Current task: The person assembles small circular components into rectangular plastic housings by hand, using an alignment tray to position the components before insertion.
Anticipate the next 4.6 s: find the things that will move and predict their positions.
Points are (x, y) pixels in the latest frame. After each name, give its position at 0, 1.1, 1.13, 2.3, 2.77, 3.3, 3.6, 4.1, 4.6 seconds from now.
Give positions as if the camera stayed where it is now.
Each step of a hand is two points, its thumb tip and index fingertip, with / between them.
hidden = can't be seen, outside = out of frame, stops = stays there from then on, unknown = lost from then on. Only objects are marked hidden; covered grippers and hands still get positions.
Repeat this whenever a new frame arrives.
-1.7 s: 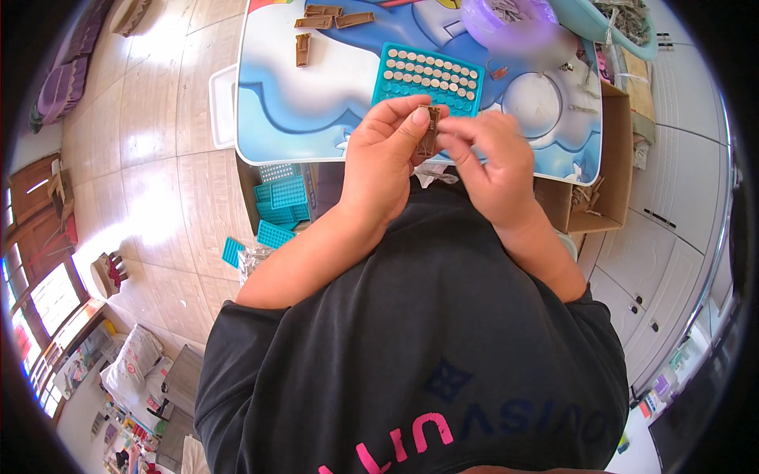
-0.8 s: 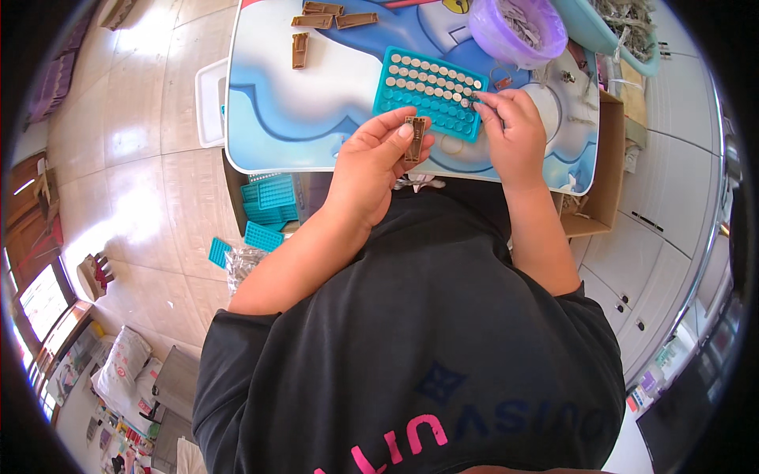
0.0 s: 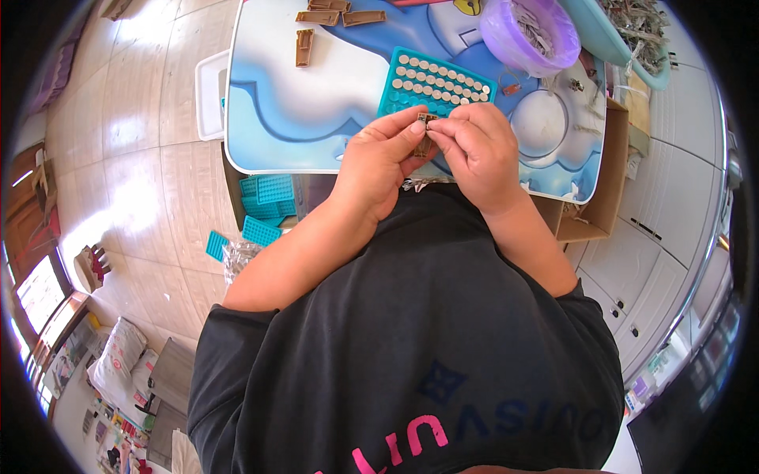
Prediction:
brown plastic housing half: (423, 136) (423, 137) (423, 137) (423, 137) (419, 140) (401, 137) (395, 136) (441, 144) (444, 153)
brown plastic housing half: (364, 18) (364, 18) (364, 18) (364, 18) (364, 18) (361, 19) (440, 40) (506, 138) (469, 148)
left hand: (416, 122)/(423, 111) (417, 120)/(425, 111) (417, 120)/(425, 111) (419, 121)/(428, 112) (410, 119)/(420, 111) (391, 112)/(405, 111) (384, 114)/(398, 108) (443, 119)/(447, 115) (436, 121)/(452, 120)
right hand: (437, 133)/(445, 128) (438, 128)/(449, 124) (437, 129)/(448, 124) (438, 126)/(449, 120) (431, 131)/(433, 122) (362, 20)/outside (438, 55)/(438, 24) (513, 140)/(525, 121) (471, 175)/(493, 119)

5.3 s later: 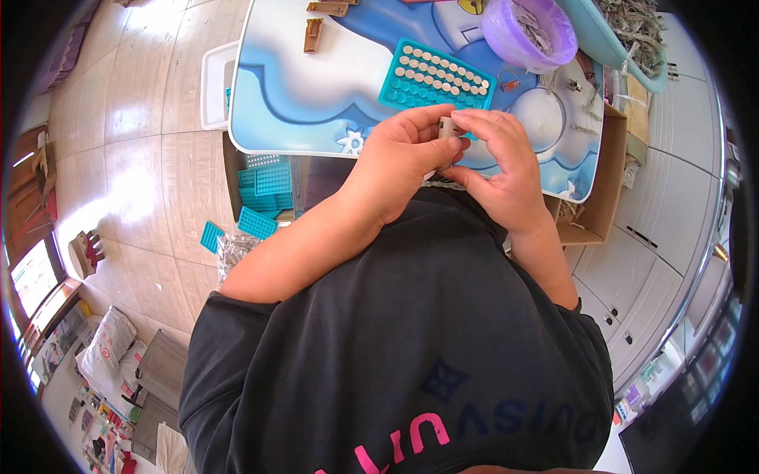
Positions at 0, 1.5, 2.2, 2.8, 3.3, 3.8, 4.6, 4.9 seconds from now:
brown plastic housing half: (444, 137) (456, 127) (439, 136) (448, 146) (448, 145) (453, 145) (620, 183) (614, 206)
brown plastic housing half: (448, 135) (460, 126) (441, 136) (450, 147) (450, 146) (455, 146) (621, 182) (614, 206)
thin clear plastic tab: hidden hidden (536, 67) (469, 137) (470, 136) (471, 137) hidden hidden
left hand: (453, 130)/(455, 112) (451, 116)/(469, 105) (430, 111)/(455, 107) (440, 120)/(460, 113) (442, 117)/(460, 115) (444, 119)/(466, 119) (312, 14)/(288, 14) (320, 34)/(305, 23)
right hand: (454, 170)/(458, 118) (551, 41)/(555, 39) (560, 59)/(557, 55) (477, 141)/(486, 138) (474, 138)/(482, 131) (474, 139)/(484, 136) (643, 194)/(632, 174) (620, 212)/(619, 211)

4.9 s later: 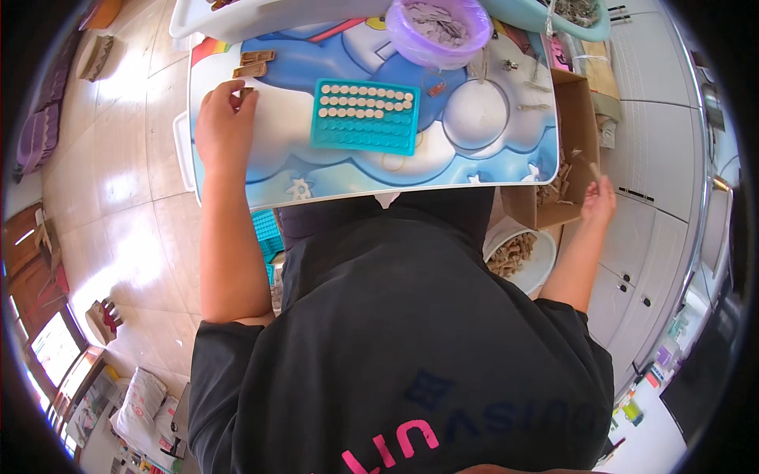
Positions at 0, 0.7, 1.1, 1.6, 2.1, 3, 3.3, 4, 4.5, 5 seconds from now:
brown plastic housing half: (241, 98) (361, 163) (377, 148) (376, 161) (378, 173) (383, 167) (387, 169) (371, 155) (367, 154) (373, 160)
small circuit module with clear strip: (534, 107) (539, 112) (419, 135) (408, 144) (412, 168) (392, 157) (390, 158) (371, 144) (367, 144) (376, 147)
left hand: (252, 96)/(238, 88) (390, 161)/(392, 153) (412, 140)/(411, 135) (400, 148)/(412, 148) (405, 169)/(411, 171) (368, 145)/(397, 135) (374, 146)/(401, 138) (358, 137)/(372, 131) (354, 135)/(365, 128) (361, 140)/(375, 131)
right hand: (602, 176)/(602, 175) (526, 98)/(533, 99) (442, 183)/(452, 183) (415, 192)/(434, 183) (427, 172)/(432, 165) (409, 154)/(417, 153) (406, 154)/(415, 153) (386, 181)/(396, 168) (384, 183)/(384, 167) (388, 170)/(388, 161)

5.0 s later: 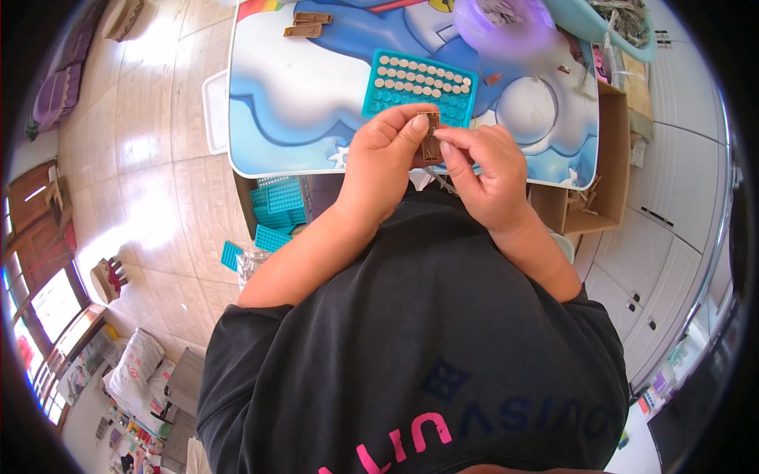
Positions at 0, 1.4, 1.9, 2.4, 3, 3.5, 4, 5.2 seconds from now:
brown plastic housing half: (431, 135) (402, 128) hidden hidden (404, 128) (403, 128) (401, 131) (385, 128)
brown plastic housing half: (302, 31) (302, 31) (302, 31) (302, 31) (302, 31) (302, 31) (302, 31) (430, 44)
silver button cell: hidden (428, 90) (426, 92) (428, 93) (415, 95) (403, 108) hidden hidden
left hand: (419, 114)/(432, 108) (391, 108)/(407, 104) unknown
right hand: (444, 148)/(447, 139) (435, 97)/(438, 90) (436, 96)/(437, 88) (437, 95)/(439, 88) (422, 110)/(424, 100) (416, 109)/(422, 102) (409, 117)/(413, 109) (460, 43)/(449, 41)

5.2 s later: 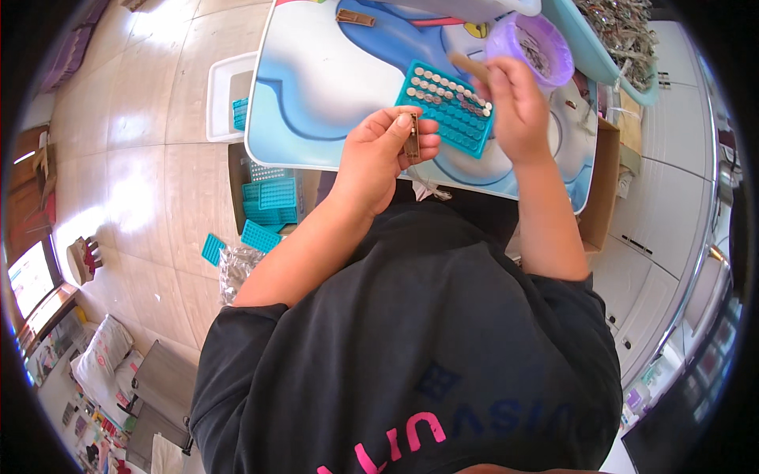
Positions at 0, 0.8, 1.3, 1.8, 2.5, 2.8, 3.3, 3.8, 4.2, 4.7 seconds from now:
brown plastic housing half: (412, 136) (460, 159) (466, 155) (464, 158) (466, 155) (468, 158) (480, 154) (493, 147) (474, 146) (461, 156)
brown plastic housing half: (471, 66) (513, 137) (493, 153) (496, 164) (476, 157) (476, 158) (485, 152) (500, 144) (481, 143) (467, 153)
left hand: (402, 112)/(419, 112) (461, 135)/(473, 141) (467, 133)/(478, 136) (466, 133)/(479, 137) (458, 126)/(479, 128) (463, 134)/(477, 131) (477, 154)/(474, 120) (481, 157)/(478, 145) (468, 141)/(481, 128) (462, 133)/(469, 129)
right hand: (495, 70)/(484, 66) (520, 152)/(528, 126) (489, 162)/(488, 132) (481, 191)/(501, 141) (461, 186)/(485, 136) (461, 189)/(487, 138) (482, 168)/(487, 137) (517, 146)/(510, 128) (533, 79)/(534, 69) (520, 54)/(518, 49)

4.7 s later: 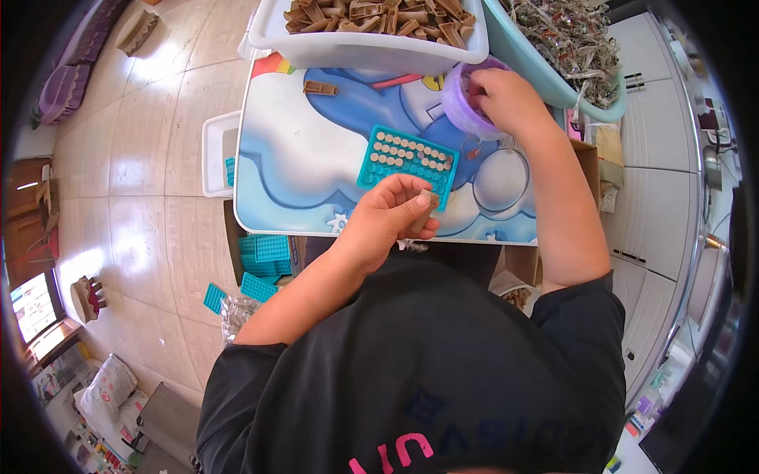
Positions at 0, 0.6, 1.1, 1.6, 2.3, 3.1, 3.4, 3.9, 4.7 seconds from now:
brown plastic housing half: (423, 212) (430, 204) (422, 204) (422, 201) (423, 203) (428, 216) (561, 208) hidden hidden
brown plastic housing half: (426, 211) (432, 204) (424, 204) (424, 201) (426, 203) (430, 215) (561, 207) hidden hidden
thin clear plastic tab: hidden (507, 86) (436, 185) (441, 186) (436, 195) hidden hidden hidden hidden
left hand: (421, 191)/(430, 185) (426, 183)/(442, 181) (417, 182)/(436, 179) (415, 181)/(431, 173) (413, 185)/(433, 177) (425, 193)/(441, 202) (412, 109)/(409, 97) (373, 12)/outside (363, 25)/outside
right hand: (479, 98)/(477, 93) (516, 87)/(516, 86) (455, 196)/(450, 183) (454, 195)/(460, 186) (443, 196)/(449, 190) (446, 210)/(450, 188) (575, 215)/(572, 192) (589, 226)/(594, 222) (396, 41)/outside

